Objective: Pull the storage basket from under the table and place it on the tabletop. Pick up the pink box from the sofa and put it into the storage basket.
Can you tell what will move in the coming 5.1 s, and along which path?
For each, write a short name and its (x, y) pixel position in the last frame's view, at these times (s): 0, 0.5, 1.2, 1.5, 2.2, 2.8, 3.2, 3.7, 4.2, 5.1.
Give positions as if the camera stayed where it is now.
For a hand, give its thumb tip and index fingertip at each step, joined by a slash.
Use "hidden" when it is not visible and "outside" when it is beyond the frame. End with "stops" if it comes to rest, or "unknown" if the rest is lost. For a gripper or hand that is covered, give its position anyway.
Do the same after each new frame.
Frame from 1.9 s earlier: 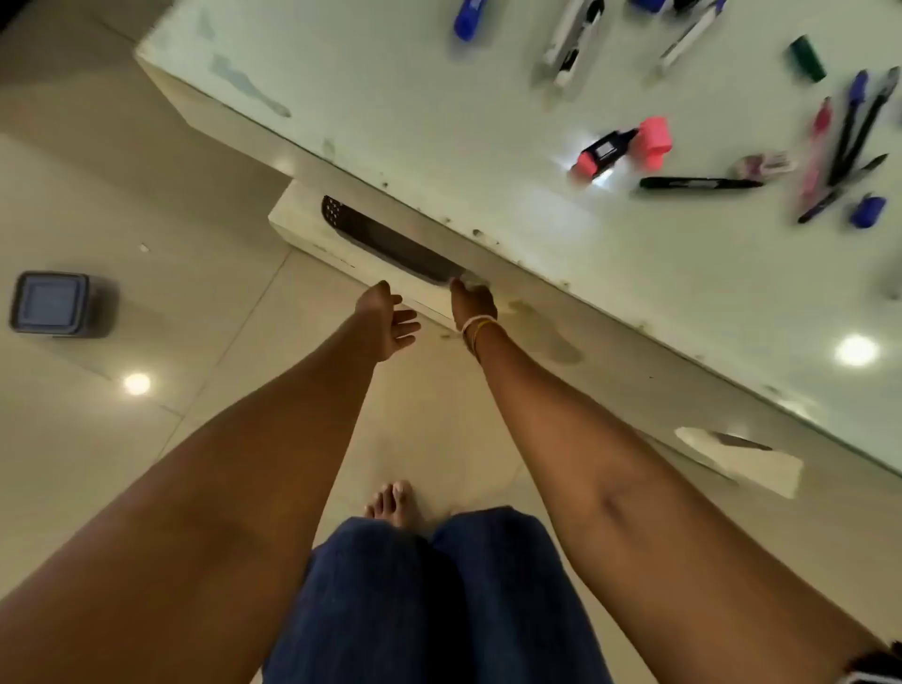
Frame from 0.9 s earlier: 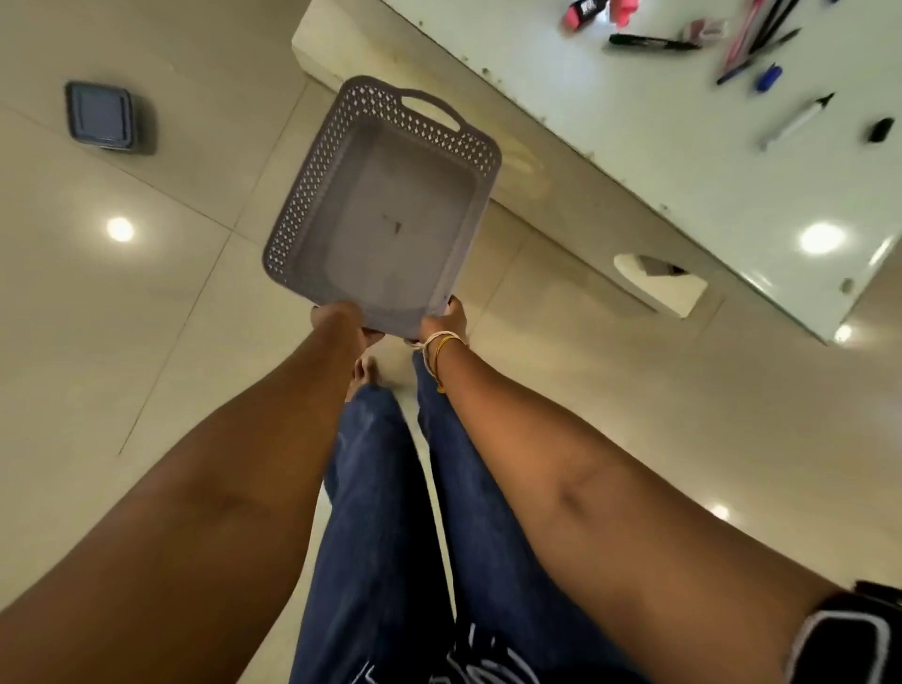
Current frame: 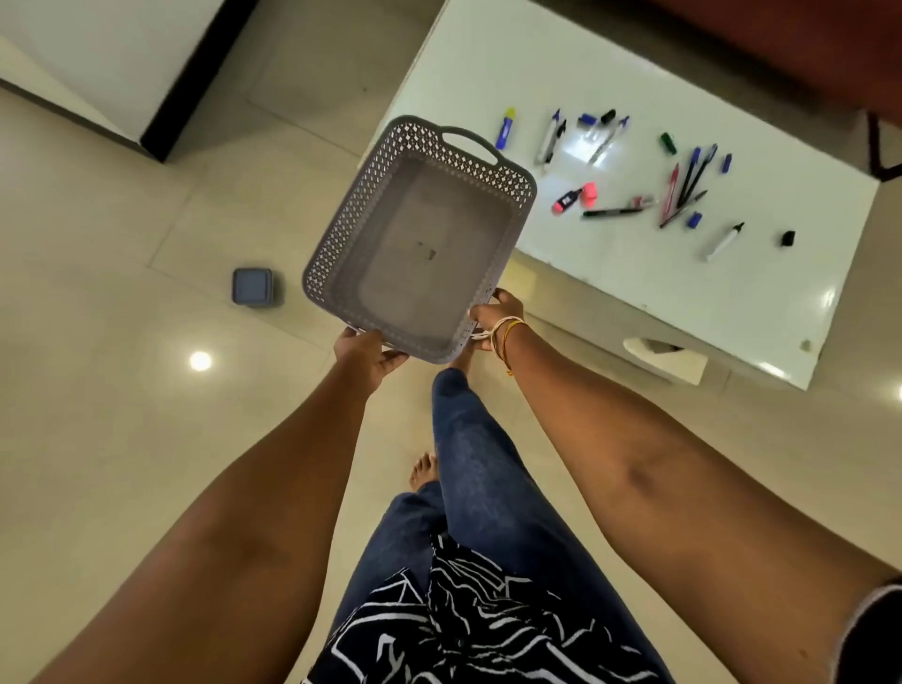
gray plastic storage basket: (421, 243) (425, 106) (488, 38) (489, 28) (503, 22) stops
left hand: (394, 322)/(378, 314) (395, 163)/(388, 165) (432, 56)/(432, 65) (401, 25)/(403, 39) outside outside outside outside outside outside
right hand: (467, 310)/(479, 287) (468, 154)/(478, 143) (487, 83)/(506, 90) (481, 77)/(493, 90) (386, 11)/(399, 5) outside outside outside outside outside

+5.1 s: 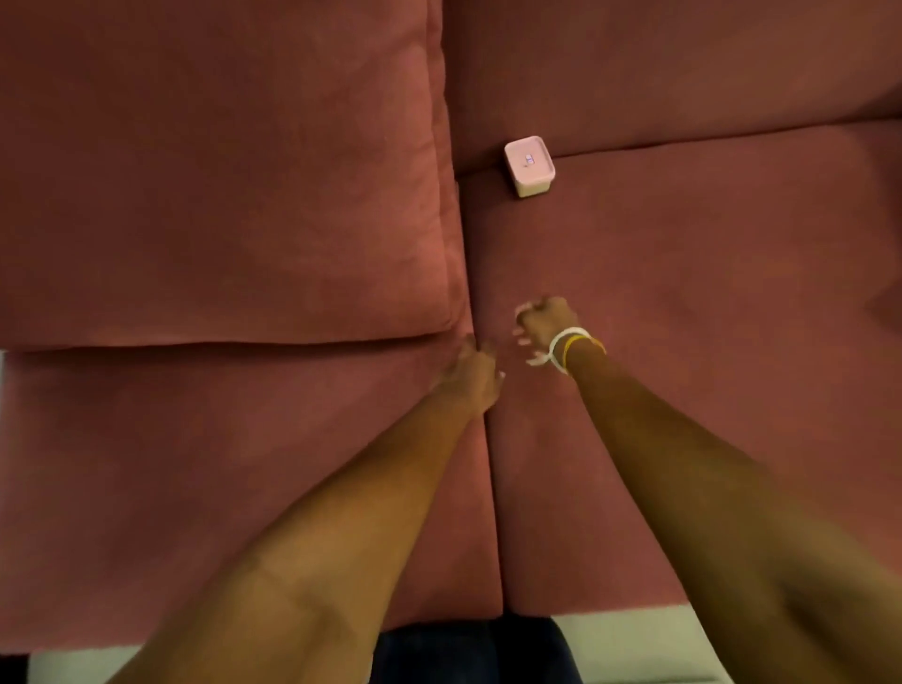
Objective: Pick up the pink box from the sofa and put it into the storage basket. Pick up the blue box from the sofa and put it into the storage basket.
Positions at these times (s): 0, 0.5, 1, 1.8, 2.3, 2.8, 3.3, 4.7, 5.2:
small pink box: (530, 165) (528, 165) (531, 197) (570, 587) outside outside outside hidden hidden
left hand: (500, 371)/(488, 335) (562, 376)/(522, 278) (560, 371)/(525, 279) (581, 565)/(571, 550) outside outside outside outside (775, 580)/(763, 528)
right hand: (519, 315)/(512, 327) (522, 160)/(531, 187) (524, 186)/(539, 215) (566, 590)/(563, 604) outside outside outside outside (779, 613)/(806, 589)

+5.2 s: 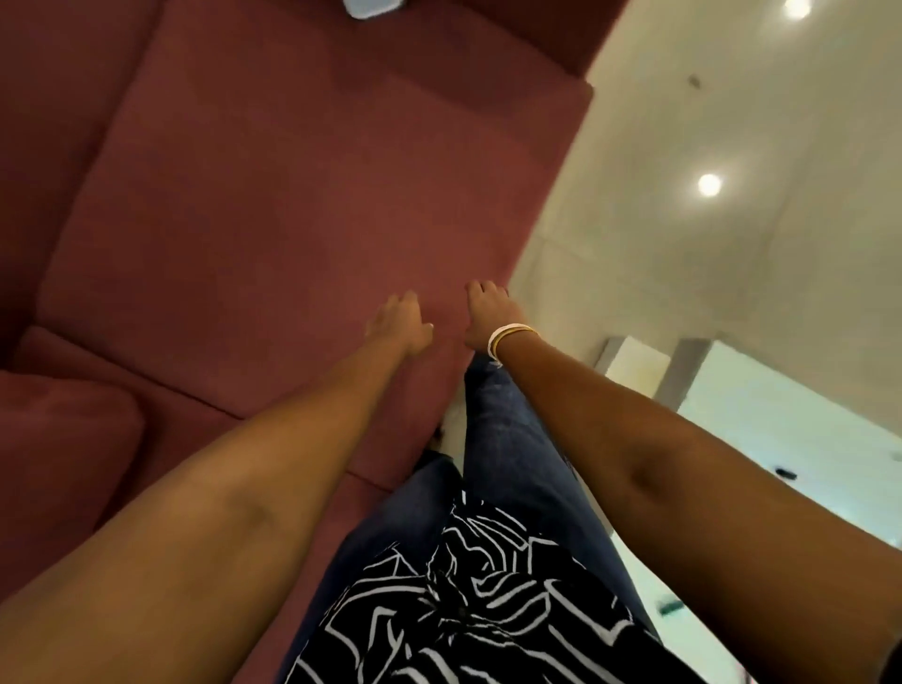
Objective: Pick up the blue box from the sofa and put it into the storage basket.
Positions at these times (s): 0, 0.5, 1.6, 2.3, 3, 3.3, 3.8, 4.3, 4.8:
blue box with pale lid: (372, 7) (372, 7) (370, 129) (508, 389) outside outside outside outside outside
left hand: (431, 323)/(411, 298) (356, 146)/(323, 135) (310, 82)/(333, 131) (502, 441)/(497, 420) outside outside outside outside outside
right hand: (469, 326)/(474, 293) (398, 109)/(411, 83) (386, 144)/(368, 87) (544, 426)/(527, 430) outside outside outside outside outside

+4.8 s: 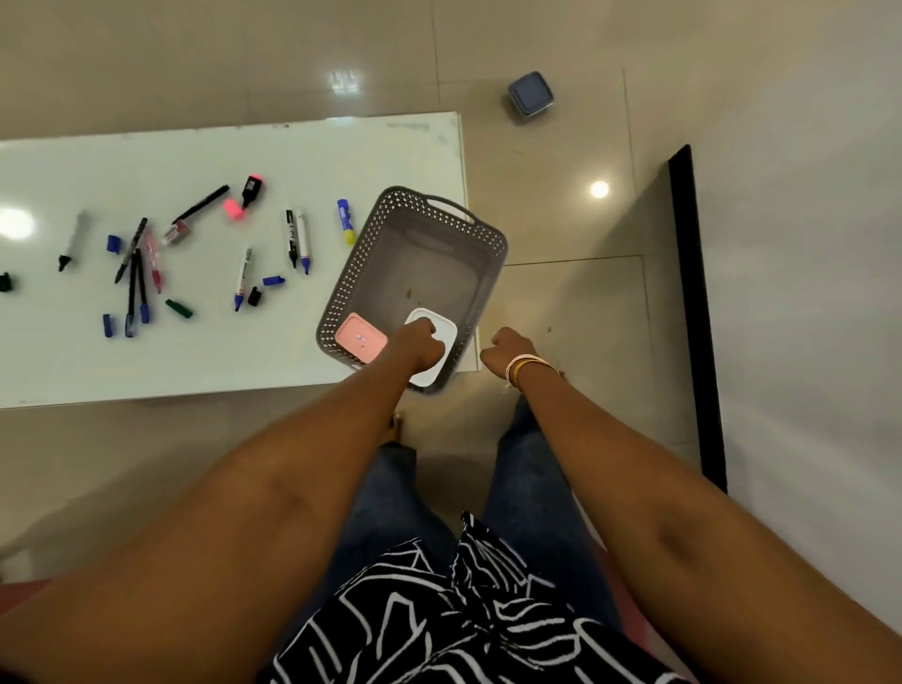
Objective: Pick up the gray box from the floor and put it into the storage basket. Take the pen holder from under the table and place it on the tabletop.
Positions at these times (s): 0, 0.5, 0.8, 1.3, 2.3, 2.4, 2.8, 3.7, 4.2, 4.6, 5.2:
square gray box: (531, 94) (531, 94) (531, 94) (531, 94) (541, 78) (549, 65) (558, 51) (428, 254) (386, 292) stops
left hand: (435, 341)/(429, 328) (579, 244)/(560, 236) (584, 169)/(564, 167) (583, 74)/(564, 82) (543, 81)/(525, 89) (548, 67)/(528, 75) (568, 51)/(546, 76) (429, 280)/(420, 284) (392, 295)/(387, 308) (389, 233)/(398, 247) (357, 30)/(367, 45)
right hand: (489, 355)/(497, 344) (638, 240)/(634, 247) (647, 155)/(641, 165) (618, 59)/(618, 67) (551, 68)/(556, 65) (560, 50)/(564, 46) (571, 18)/(568, 18) (445, 228)/(445, 223) (411, 263)/(410, 267) (399, 188)/(403, 199) outside/(373, 6)

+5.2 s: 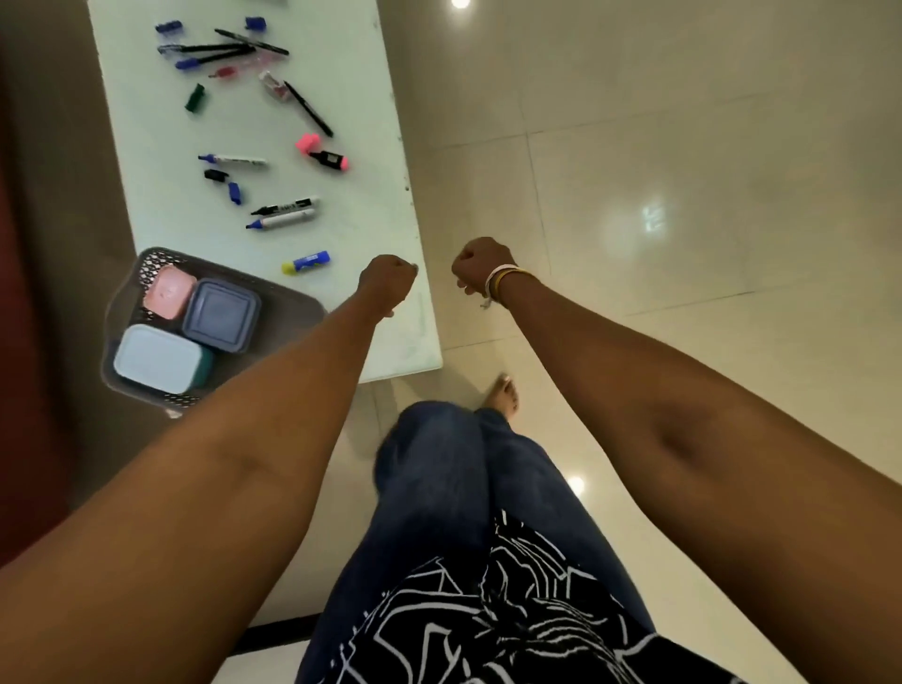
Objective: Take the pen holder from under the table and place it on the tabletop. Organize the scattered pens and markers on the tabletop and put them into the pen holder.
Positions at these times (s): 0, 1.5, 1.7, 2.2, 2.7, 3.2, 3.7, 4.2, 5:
pen holder with compartments: hidden hidden hidden hidden (389, 9) outside outside stops
white marker with black tip: hidden (252, 6) (252, 6) (252, 6) (252, 6) (252, 6) (252, 6) (252, 6) (237, 17)
left hand: (414, 265)/(416, 276) outside outside outside outside outside outside/(288, 32) outside/(256, 13) outside/(232, 8)
right hand: (464, 270)/(457, 278) outside outside (365, 5)/(370, 21) outside outside outside outside outside

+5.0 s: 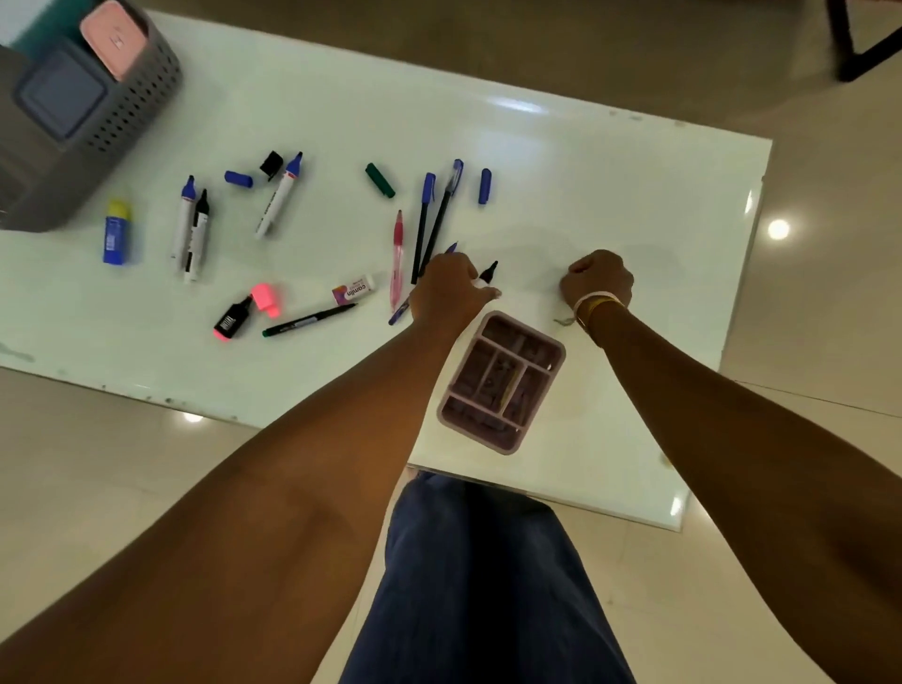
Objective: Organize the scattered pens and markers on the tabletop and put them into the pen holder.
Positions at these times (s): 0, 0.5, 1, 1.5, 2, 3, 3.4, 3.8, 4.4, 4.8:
white marker with black tip: (481, 279) (479, 262) (429, 293) (475, 313) (507, 335) hidden hidden hidden hidden hidden
black marker cap: (560, 260) (521, 237) (453, 273) (493, 285) (526, 332) hidden hidden hidden hidden hidden
blue marker cap: (442, 299) (442, 299) (442, 299) (442, 299) (442, 299) hidden hidden (301, 263) (324, 182) (332, 130)
white marker with blue tip: (279, 195) (279, 195) (279, 195) (279, 195) (279, 195) (279, 195) (279, 195) (279, 195) (287, 183) (306, 188)
left hand: (497, 286)/(473, 278) (485, 259)/(470, 256) (441, 287)/(434, 307) (451, 330)/(463, 345) (410, 370)/(413, 376) (370, 414)/(347, 349) (325, 387)/(315, 363) (253, 330)/(267, 319) (277, 203)/(267, 194) (281, 203)/(285, 193)
right hand: (579, 279)/(576, 269) (519, 225)/(525, 221) (463, 264)/(445, 259) (495, 290)/(496, 269) (519, 332)/(522, 317) (430, 323)/(432, 289) (383, 318)/(382, 305) (308, 278)/(307, 262) (328, 175)/(325, 174) (337, 124)/(329, 119)

